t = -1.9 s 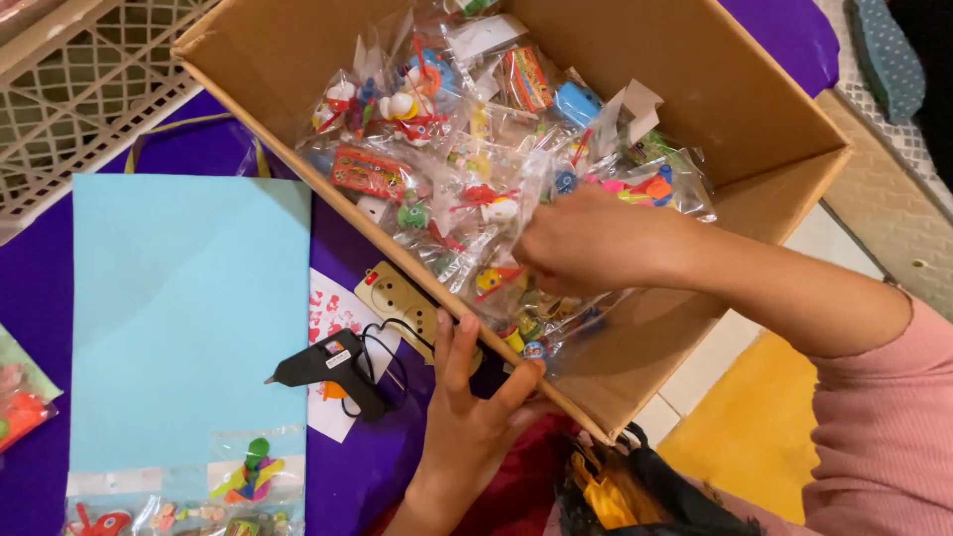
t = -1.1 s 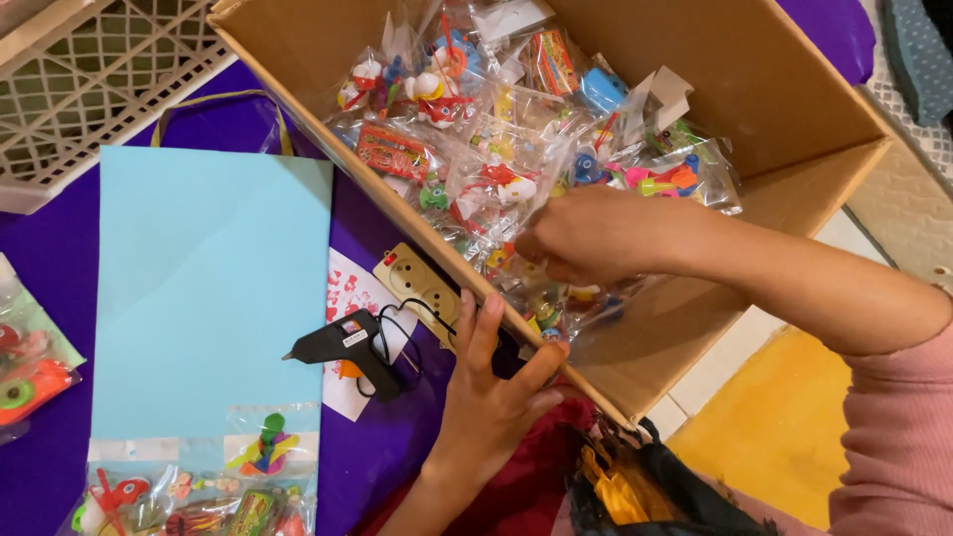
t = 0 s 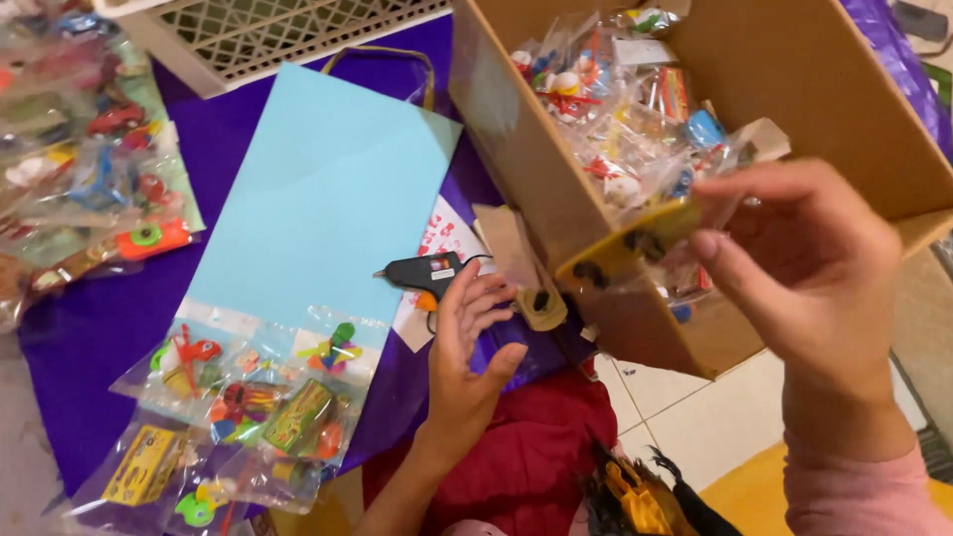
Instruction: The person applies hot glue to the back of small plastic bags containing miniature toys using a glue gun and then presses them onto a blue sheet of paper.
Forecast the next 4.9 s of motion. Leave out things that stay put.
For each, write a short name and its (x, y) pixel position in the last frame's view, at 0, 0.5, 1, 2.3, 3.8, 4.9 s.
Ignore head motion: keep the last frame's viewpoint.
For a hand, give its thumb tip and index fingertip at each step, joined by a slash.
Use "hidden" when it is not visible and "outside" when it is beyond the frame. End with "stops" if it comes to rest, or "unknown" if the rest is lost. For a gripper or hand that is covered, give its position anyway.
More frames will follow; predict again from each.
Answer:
bagged yellow toy skateboard: (631, 247) (439, 301) (384, 322) (280, 338) (311, 312) (329, 300)
black hot glue gun: (429, 274) (429, 274) (429, 274) (429, 274) (429, 274) (467, 254)
left hand: (516, 342)/(474, 266) (422, 354)/(409, 349) (443, 371)/(426, 350) (263, 343)/(239, 326) (311, 312)/(304, 274) (316, 312)/(308, 274)
right hand: (690, 238)/(704, 185) (472, 287)/(486, 228) (431, 319)/(410, 295) (344, 344)/(305, 326) (352, 344)/(319, 320) (457, 290)/(473, 223)

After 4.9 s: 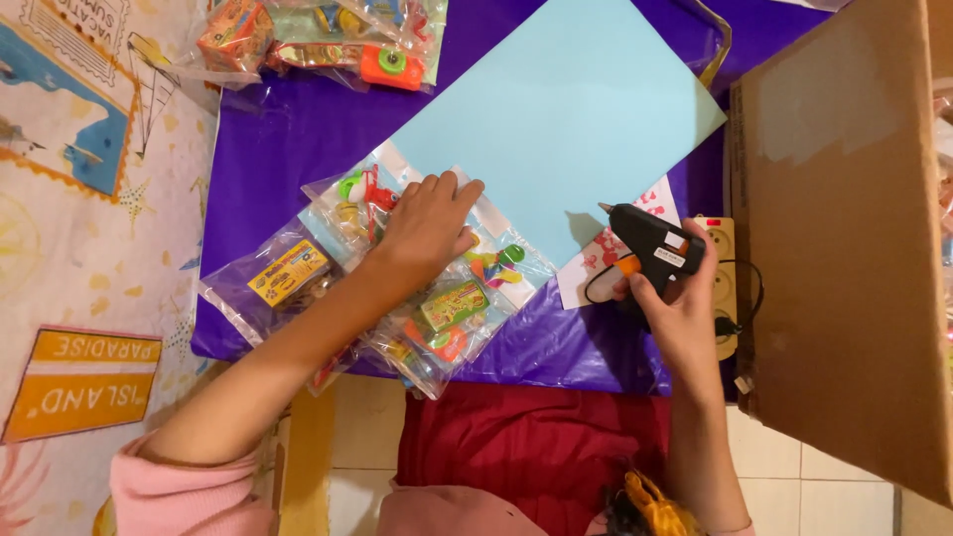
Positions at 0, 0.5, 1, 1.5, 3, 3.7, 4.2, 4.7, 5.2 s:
bagged yellow toy skateboard: (482, 223) (471, 218) (466, 208) (461, 192) (454, 189) stops
black hot glue gun: (655, 244) (580, 205) (543, 173) (529, 167) (516, 161) (508, 153) (502, 156) stops
left hand: (466, 228)/(475, 188) (461, 234)/(474, 196) (460, 236)/(474, 197) (472, 255)/(479, 203) (460, 243)/(470, 197) stops
right hand: (635, 275)/(690, 218) (599, 199)/(601, 189) (575, 174)/(562, 152) (565, 169)/(558, 154) (550, 174)/(538, 157) (539, 162)/(526, 154) (530, 165)/(520, 157) (525, 160)/(518, 155) (522, 160)/(518, 158)

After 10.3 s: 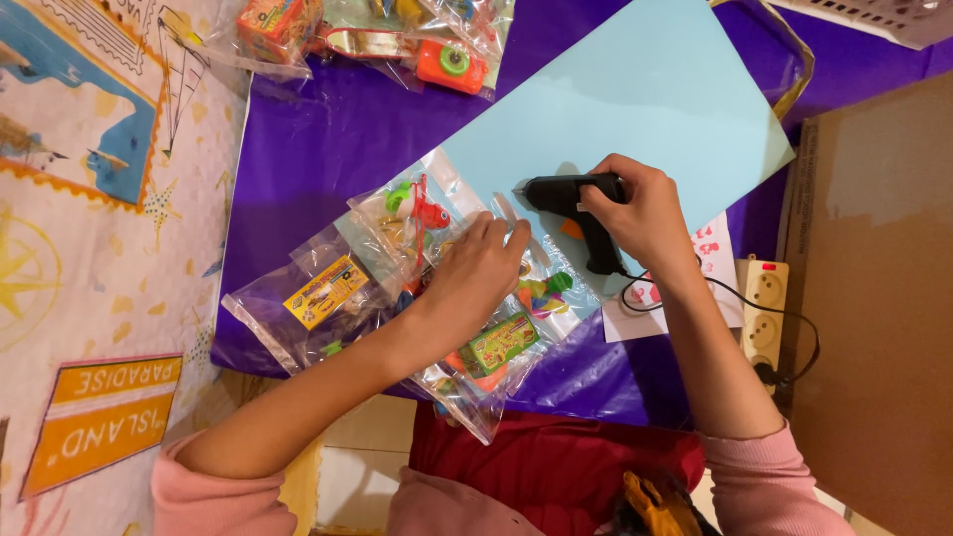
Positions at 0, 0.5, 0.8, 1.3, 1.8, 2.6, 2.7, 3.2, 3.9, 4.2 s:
right hand: (588, 194)/(586, 194) (589, 195)/(587, 194) (588, 196)/(586, 192) (591, 196)/(587, 195) (602, 191)/(601, 186) (602, 203)/(599, 192) (604, 200)/(600, 194) (600, 200)/(611, 190) (598, 203)/(605, 191) (593, 205)/(603, 192)

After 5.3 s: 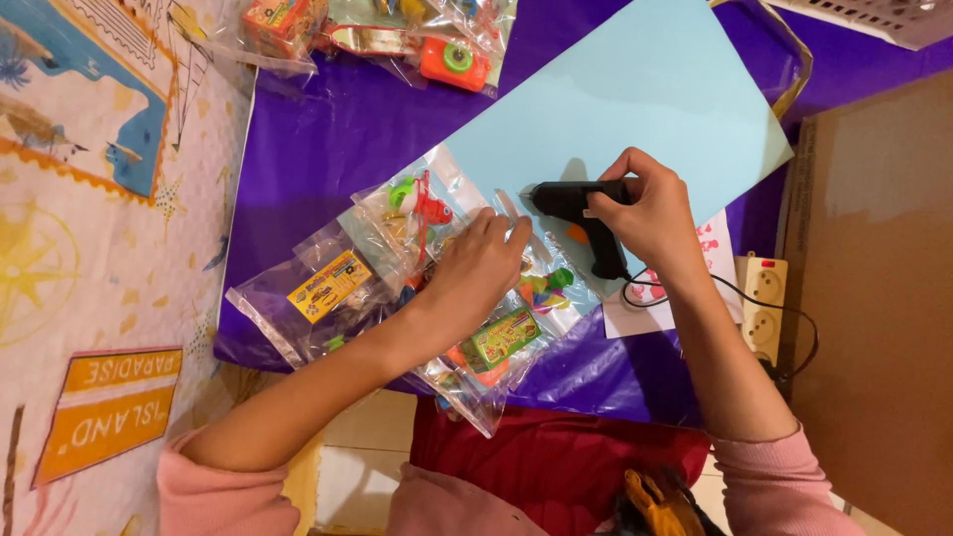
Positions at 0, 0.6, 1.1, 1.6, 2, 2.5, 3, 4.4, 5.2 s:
black hot glue gun: (581, 205) (573, 202) (536, 201) (629, 221) (631, 204) (562, 150) (512, 159) (604, 127) (637, 215)
left hand: (507, 262)/(523, 224) (508, 255)/(520, 214) (505, 261)/(513, 219) (505, 260)/(511, 205) (506, 260)/(511, 203) (502, 255)/(504, 219) (508, 247)/(505, 235) (510, 243)/(503, 223) (517, 231)/(509, 207)
right hand: (593, 204)/(600, 192) (591, 202)/(593, 186) (566, 200)/(556, 182) (650, 209)/(628, 189) (660, 201)/(639, 183) (563, 177)/(596, 134) (516, 190)/(532, 158) (599, 155)/(643, 123) (663, 206)/(664, 184)

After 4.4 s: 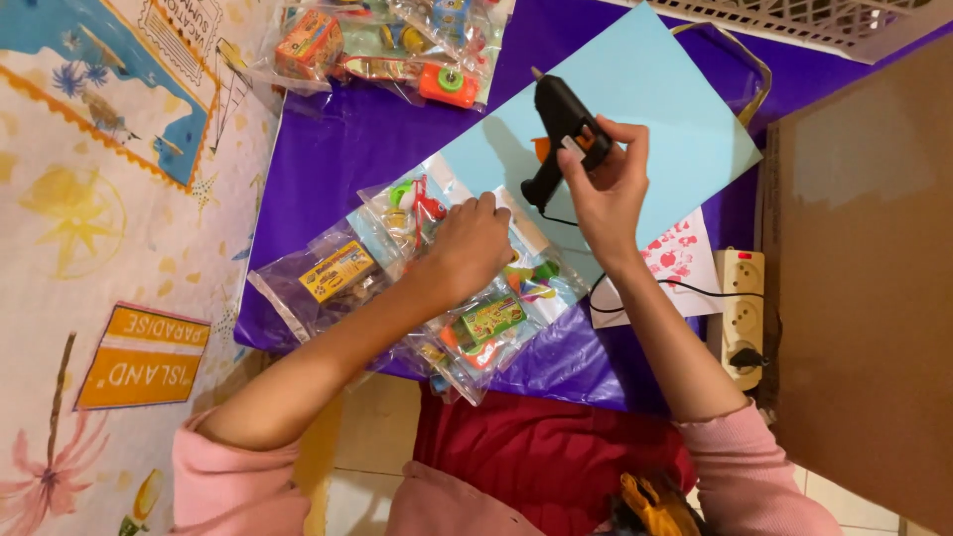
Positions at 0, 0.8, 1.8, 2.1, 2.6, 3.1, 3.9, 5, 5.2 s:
bagged yellow toy skateboard: (505, 211) (511, 214) (500, 213) (493, 209) (504, 211) (499, 215) (476, 215) stops
black hot glue gun: (567, 128) (605, 205) (616, 217) (609, 214) (587, 212) (575, 215) stops
left hand: (501, 244)/(495, 227) (508, 235)/(500, 214) (516, 239)/(536, 221) (514, 237)/(521, 227) (525, 251)/(505, 226) (517, 245)/(506, 235) (512, 195)/(502, 208) stops
right hand: (565, 152)/(600, 123) (627, 196)/(627, 177) (626, 214)/(634, 203) (616, 213)/(625, 202) (595, 211)/(602, 200) (587, 212)/(592, 202) stops

